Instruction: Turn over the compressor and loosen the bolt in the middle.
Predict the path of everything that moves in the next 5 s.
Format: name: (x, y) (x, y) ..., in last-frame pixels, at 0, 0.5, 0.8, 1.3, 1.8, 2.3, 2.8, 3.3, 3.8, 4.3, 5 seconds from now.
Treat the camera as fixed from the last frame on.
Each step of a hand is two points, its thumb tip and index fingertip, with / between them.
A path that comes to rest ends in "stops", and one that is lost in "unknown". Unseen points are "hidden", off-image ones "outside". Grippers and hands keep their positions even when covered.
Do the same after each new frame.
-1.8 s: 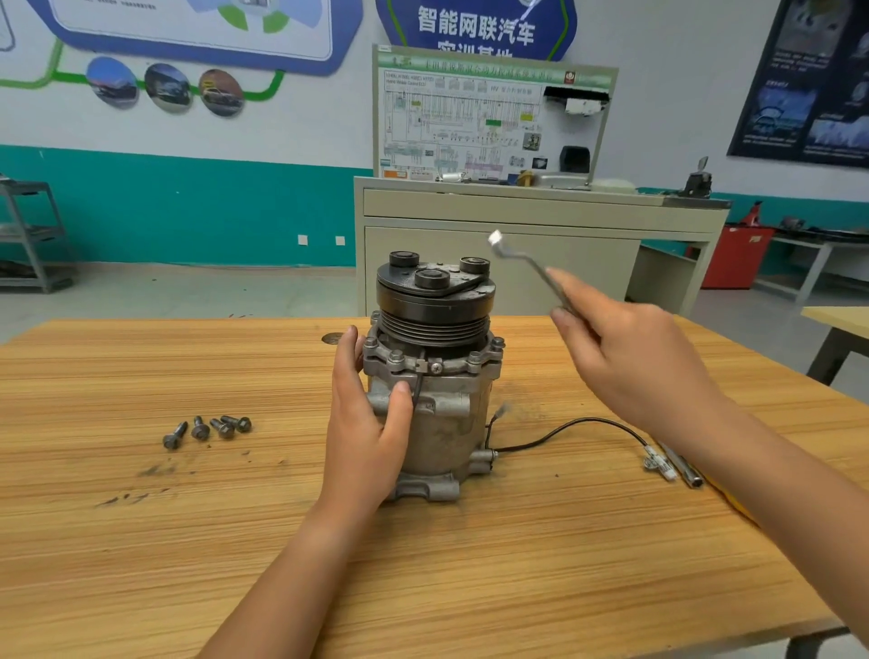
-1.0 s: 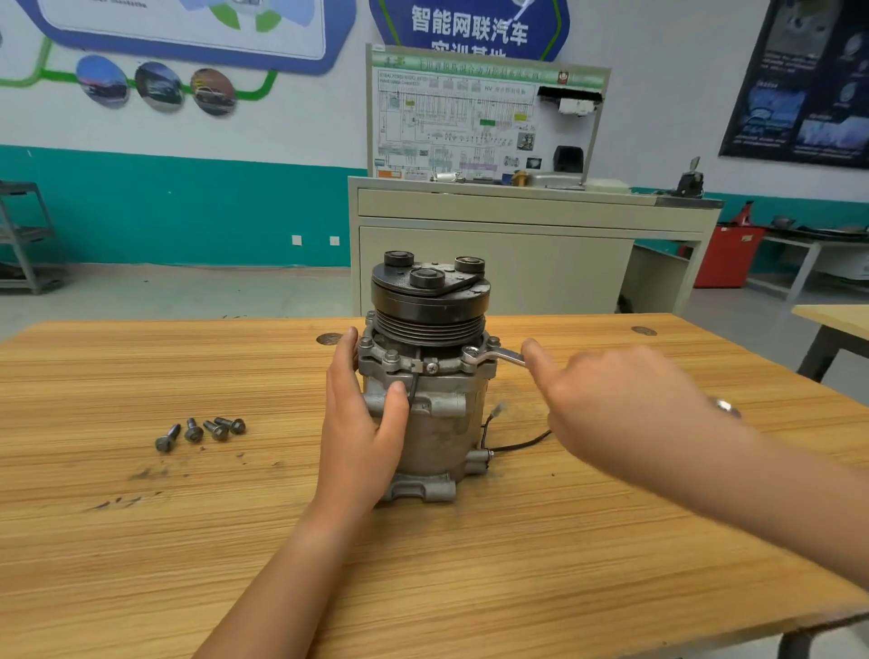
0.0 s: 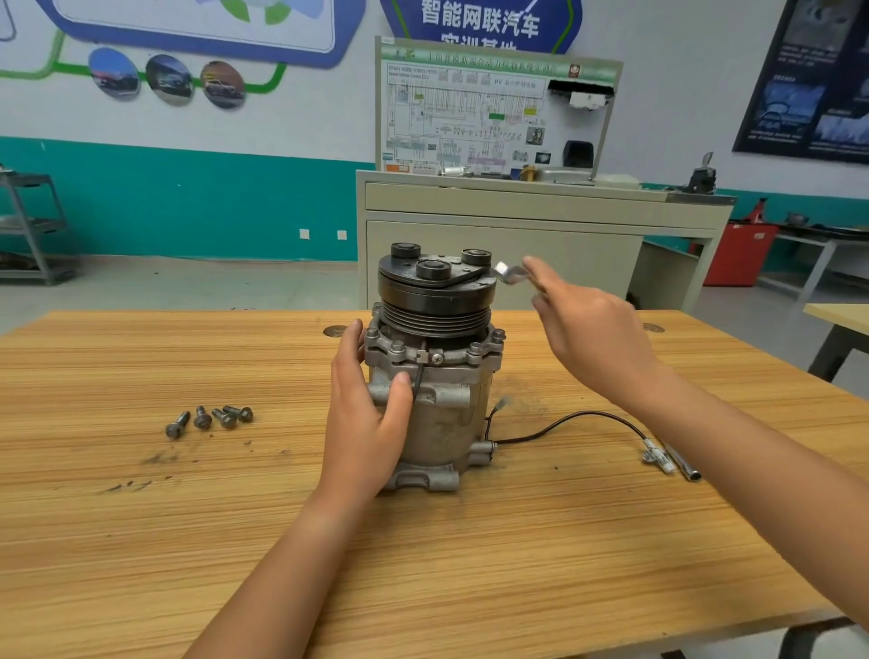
silver offset ring wrench: (520, 272) (545, 345) (518, 350) (528, 331) (551, 273) (543, 341) (531, 348) (523, 348) (518, 346) (506, 323) (535, 347)
left hand: (406, 369)/(362, 317) (403, 370)/(360, 315) (404, 369)/(360, 315) (402, 370)/(358, 316) (403, 370)/(358, 313) (402, 370)/(358, 315) (402, 370)/(358, 316) (402, 368)/(367, 317) (398, 372)/(398, 331) (391, 396)/(383, 351) (386, 402)/(384, 369)
right hand: (540, 305)/(529, 269) (586, 347)/(531, 295) (581, 371)/(525, 307) (567, 327)/(523, 302) (538, 300)/(530, 269) (568, 352)/(531, 305) (552, 349)/(516, 308) (587, 365)/(533, 326) (560, 357)/(530, 327) (563, 327)/(537, 320) (566, 351)/(528, 321)

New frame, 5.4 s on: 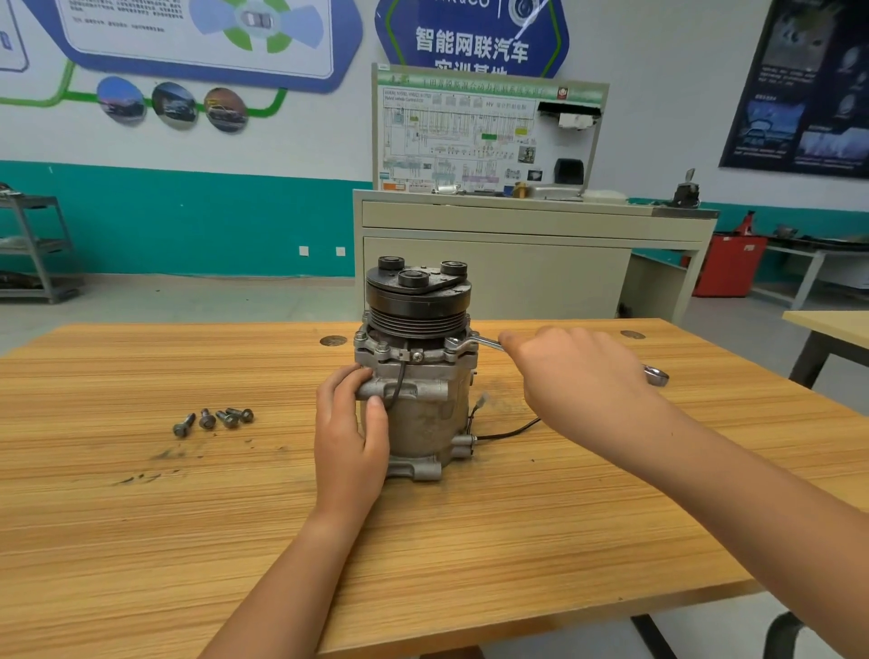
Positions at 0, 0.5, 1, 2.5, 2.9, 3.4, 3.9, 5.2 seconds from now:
silver offset ring wrench: (493, 344) (484, 349) (490, 325) (489, 348) (475, 326) (504, 317) (506, 341) (478, 337)
left hand: (371, 396)/(370, 368) (378, 398)/(376, 369) (367, 350)/(355, 319) (383, 382)/(377, 339) stops
right hand: (541, 350)/(500, 326) (530, 370)/(494, 326) (532, 324)/(502, 312) (519, 360)/(484, 307) (504, 315)/(477, 303) (527, 346)/(503, 301) (542, 343)/(494, 304) (534, 337)/(461, 298)

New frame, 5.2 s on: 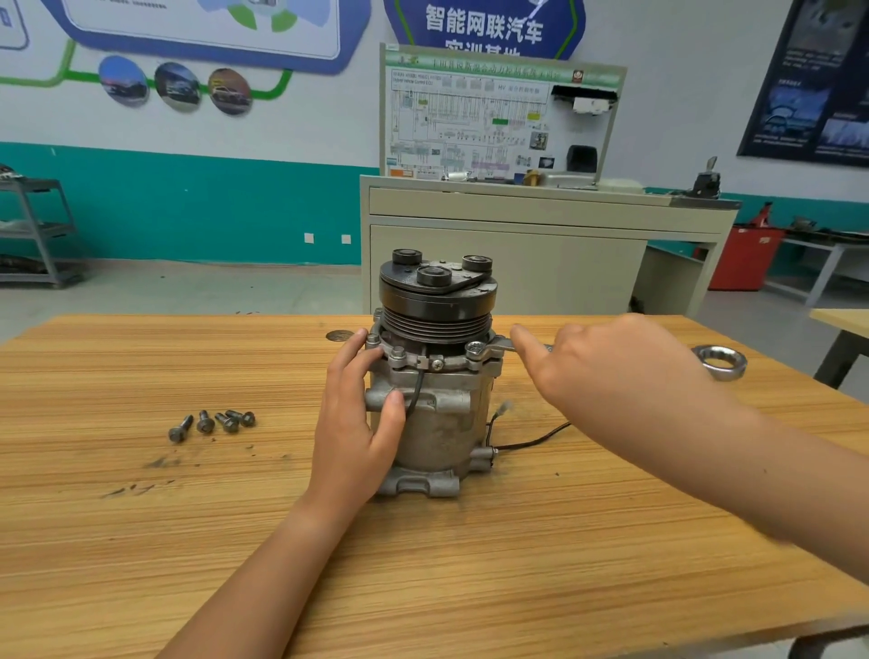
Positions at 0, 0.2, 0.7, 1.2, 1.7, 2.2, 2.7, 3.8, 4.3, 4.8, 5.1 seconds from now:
silver offset ring wrench: (509, 345) (506, 352) (521, 343) (504, 312) (542, 350) (511, 355) (518, 332) (535, 349) (513, 352) (525, 333) (503, 317)
left hand: (397, 387)/(387, 341) (399, 388)/(389, 341) (397, 387)/(389, 342) (396, 391)/(387, 347) (398, 391)/(389, 351) (397, 389)/(389, 353) (390, 388)/(389, 354) (390, 390)/(390, 354) (391, 388)/(389, 354) (391, 391)/(377, 351) (392, 388)/(370, 333)
right hand: (575, 346)/(490, 300) (573, 373)/(497, 315) (564, 331)/(501, 303) (516, 312)/(503, 294) (556, 355)/(523, 318) (563, 377)/(509, 312) (558, 324)/(518, 307) (577, 348)/(529, 309) (571, 371)/(521, 307) (564, 330)/(544, 322) (523, 310)/(502, 279)

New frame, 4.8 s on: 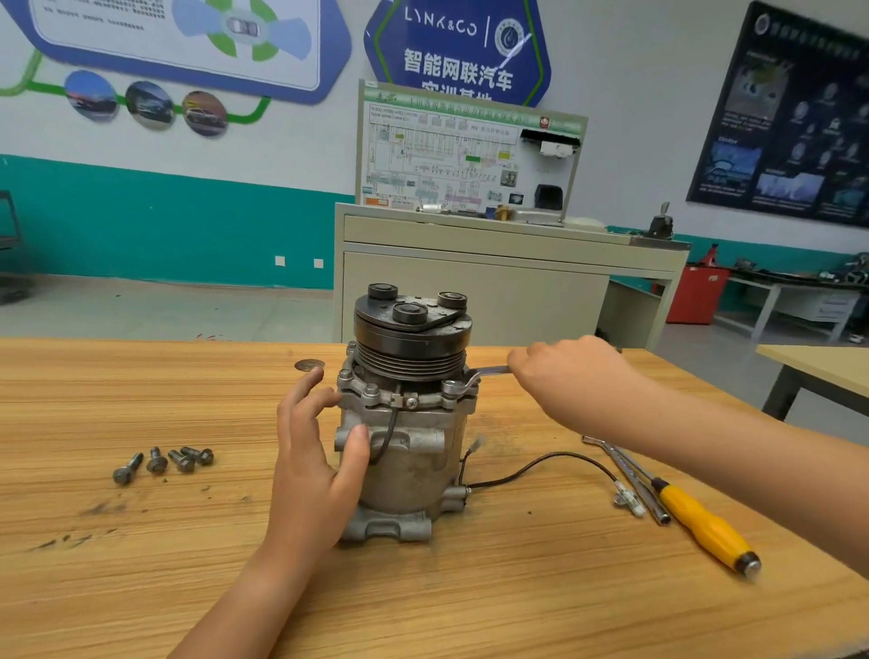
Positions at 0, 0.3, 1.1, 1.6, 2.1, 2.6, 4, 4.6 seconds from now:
silver offset ring wrench: (498, 370) (477, 352) (486, 389) (503, 377) (490, 331) (503, 383) (510, 361) (493, 391)
left hand: (362, 430)/(349, 388) (364, 427)/(343, 370) (364, 426)/(371, 386) (365, 425)/(368, 384) (365, 426)/(364, 388) (361, 424)/(362, 423) stops
right hand: (536, 367)/(517, 359) (496, 346)/(476, 315) (555, 408)/(484, 340) (566, 380)/(506, 347) (514, 341)/(498, 318) (550, 387)/(487, 336) (542, 380)/(497, 331) (561, 417)/(493, 353)

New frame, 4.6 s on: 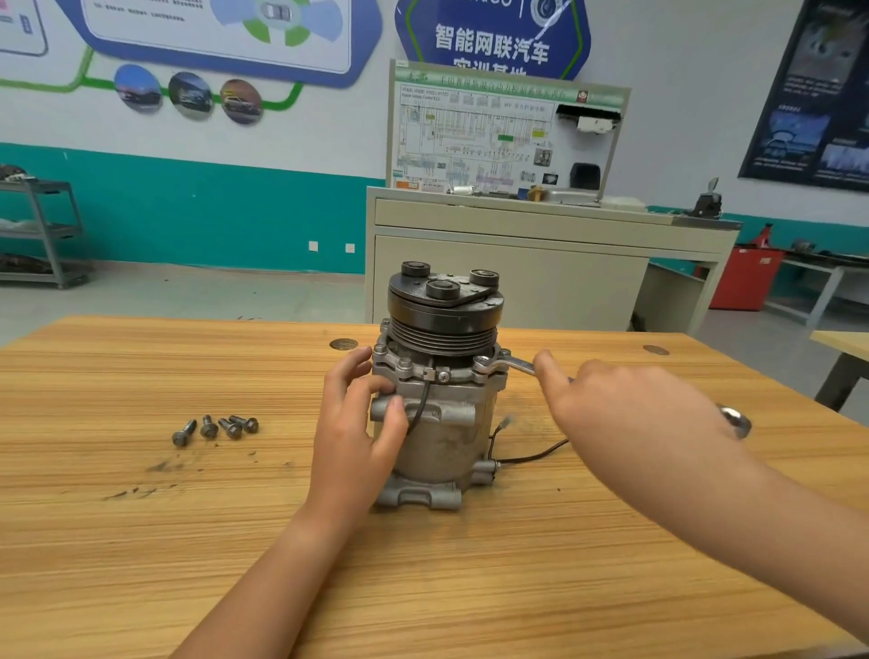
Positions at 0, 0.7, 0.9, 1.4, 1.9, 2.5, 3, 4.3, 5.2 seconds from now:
silver offset ring wrench: (525, 367) (531, 310) (589, 260) (515, 363) (507, 337) (546, 361) (520, 364) (532, 360) (556, 279)
right hand: (594, 394)/(526, 329) (535, 305)/(526, 274) (593, 305)/(579, 244) (595, 387)/(509, 314) (539, 327)/(515, 320) (603, 390)/(541, 323) (577, 380)/(526, 336) (586, 385)/(548, 348) (557, 316)/(544, 296)

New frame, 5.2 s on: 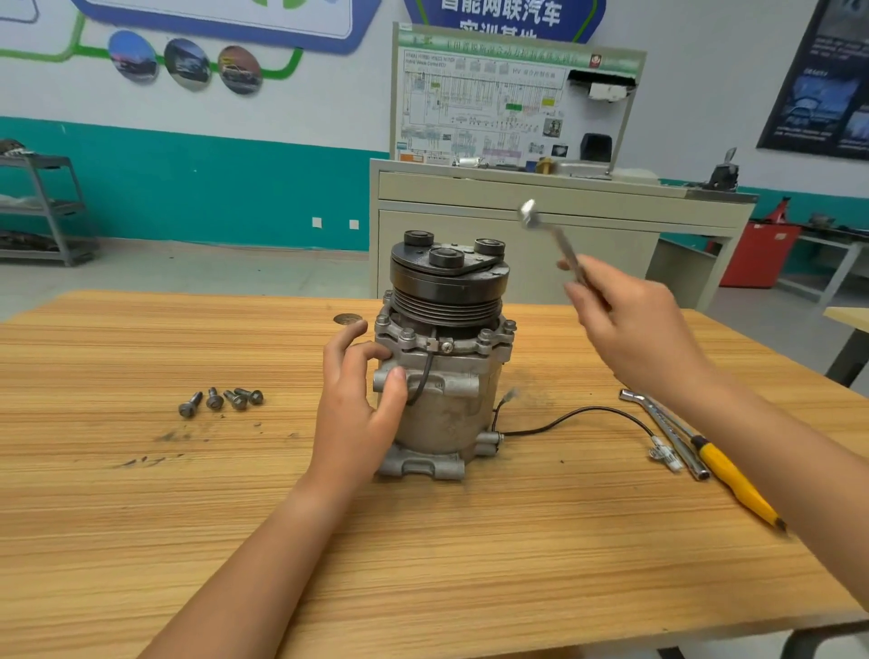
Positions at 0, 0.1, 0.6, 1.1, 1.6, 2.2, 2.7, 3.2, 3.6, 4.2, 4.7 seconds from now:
silver offset ring wrench: (565, 247) (558, 308) (522, 338) (511, 307) (556, 323) (531, 329) (522, 282) (535, 333) (532, 332) (508, 341) (532, 311)
left hand: (397, 370)/(395, 355) (397, 369)/(397, 355) (396, 369)/(398, 358) (396, 369)/(397, 357) (397, 370)/(398, 356) (398, 368)/(397, 357) (398, 369)/(397, 356) (397, 364)/(379, 330) (400, 364)/(385, 332) (399, 364)/(395, 337) (398, 365)/(394, 334)
right hand: (565, 285)/(551, 266) (573, 330)/(550, 303) (569, 367)/(532, 348) (553, 310)/(525, 300) (591, 346)/(548, 293) (578, 329)/(526, 285) (535, 287)/(522, 263) (573, 347)/(525, 287) (606, 355)/(547, 299) (553, 371)/(529, 301) (574, 305)/(546, 298)

